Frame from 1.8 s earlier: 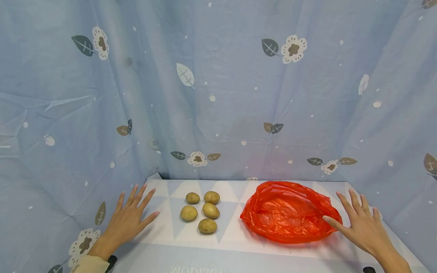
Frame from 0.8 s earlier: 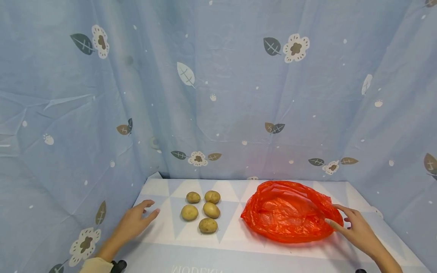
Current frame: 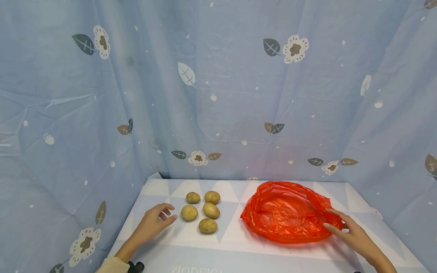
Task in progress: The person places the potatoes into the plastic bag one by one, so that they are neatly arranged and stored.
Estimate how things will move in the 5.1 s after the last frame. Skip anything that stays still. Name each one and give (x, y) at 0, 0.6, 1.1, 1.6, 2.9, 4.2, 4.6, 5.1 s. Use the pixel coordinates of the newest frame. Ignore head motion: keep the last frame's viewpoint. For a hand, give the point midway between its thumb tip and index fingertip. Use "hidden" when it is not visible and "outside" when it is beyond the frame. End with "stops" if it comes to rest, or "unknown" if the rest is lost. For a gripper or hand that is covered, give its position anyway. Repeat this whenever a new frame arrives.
oval yellow-brown potato: (208, 226) (208, 226) (208, 226) (208, 226) (208, 230) (219, 214) (225, 209) (232, 200)
left hand: (173, 214) (192, 224) (199, 224) (204, 227) (209, 233) (221, 216) (226, 211) (233, 203)

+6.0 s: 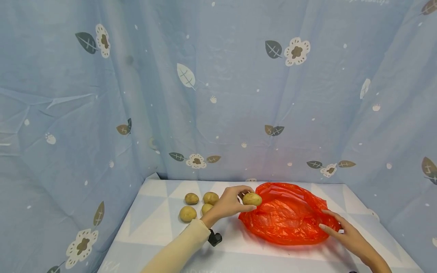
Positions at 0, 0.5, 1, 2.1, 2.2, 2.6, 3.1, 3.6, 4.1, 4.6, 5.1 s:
oval yellow-brown potato: (252, 199) (267, 200) (274, 199) (295, 207) (295, 207) (295, 208) (292, 210) stops
left hand: (254, 203) (269, 203) (274, 202) (296, 209) (296, 210) (295, 210) (292, 213) (294, 203) (298, 198) (263, 193) (238, 186)

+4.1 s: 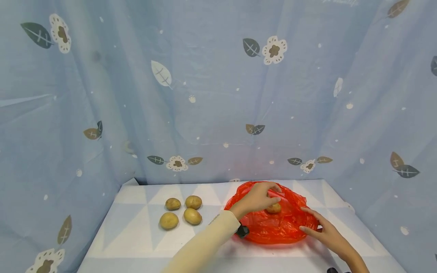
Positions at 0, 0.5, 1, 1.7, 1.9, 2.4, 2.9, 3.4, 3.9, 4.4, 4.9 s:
left hand: (280, 197) (246, 194) (220, 189) (192, 195) (186, 198) (175, 208) (167, 215) (167, 219) (165, 221) (168, 222) (169, 223)

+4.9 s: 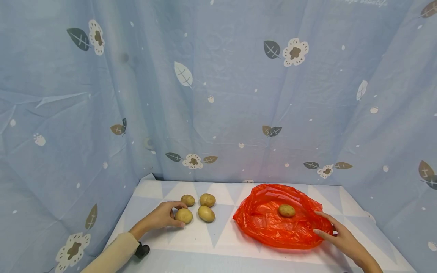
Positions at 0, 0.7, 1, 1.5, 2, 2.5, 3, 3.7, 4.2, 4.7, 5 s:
plump pale yellow potato: (184, 216) (184, 214) (186, 213) (191, 211) (199, 208) (207, 206) (215, 205) (227, 205) (236, 205) (244, 206) (249, 208)
left hand: (184, 218) (184, 216) (186, 214) (192, 212) (199, 210) (207, 207) (215, 208) (227, 208) (236, 208) (245, 209) (250, 211)

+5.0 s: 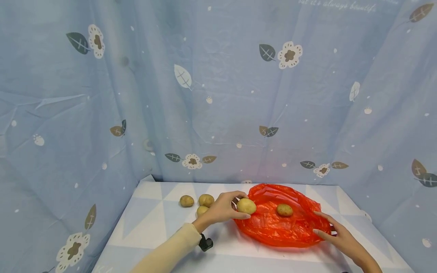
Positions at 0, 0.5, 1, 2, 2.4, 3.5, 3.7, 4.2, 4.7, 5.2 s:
plump pale yellow potato: (247, 206) (259, 209) (271, 212) (287, 217) (289, 222) (294, 226) stops
left hand: (248, 210) (260, 212) (273, 215) (288, 219) (290, 225) (296, 228) (295, 227) (294, 226) (274, 212) (248, 204)

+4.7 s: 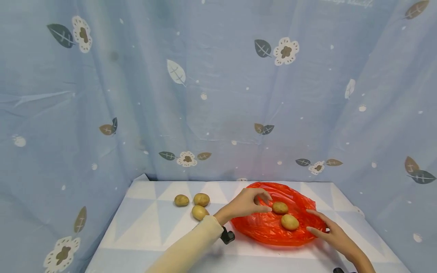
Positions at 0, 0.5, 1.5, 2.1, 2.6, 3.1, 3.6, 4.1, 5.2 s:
left hand: (270, 207) (245, 200) (204, 203) (188, 202) (181, 203) (180, 197) (179, 200) (181, 201) (180, 196)

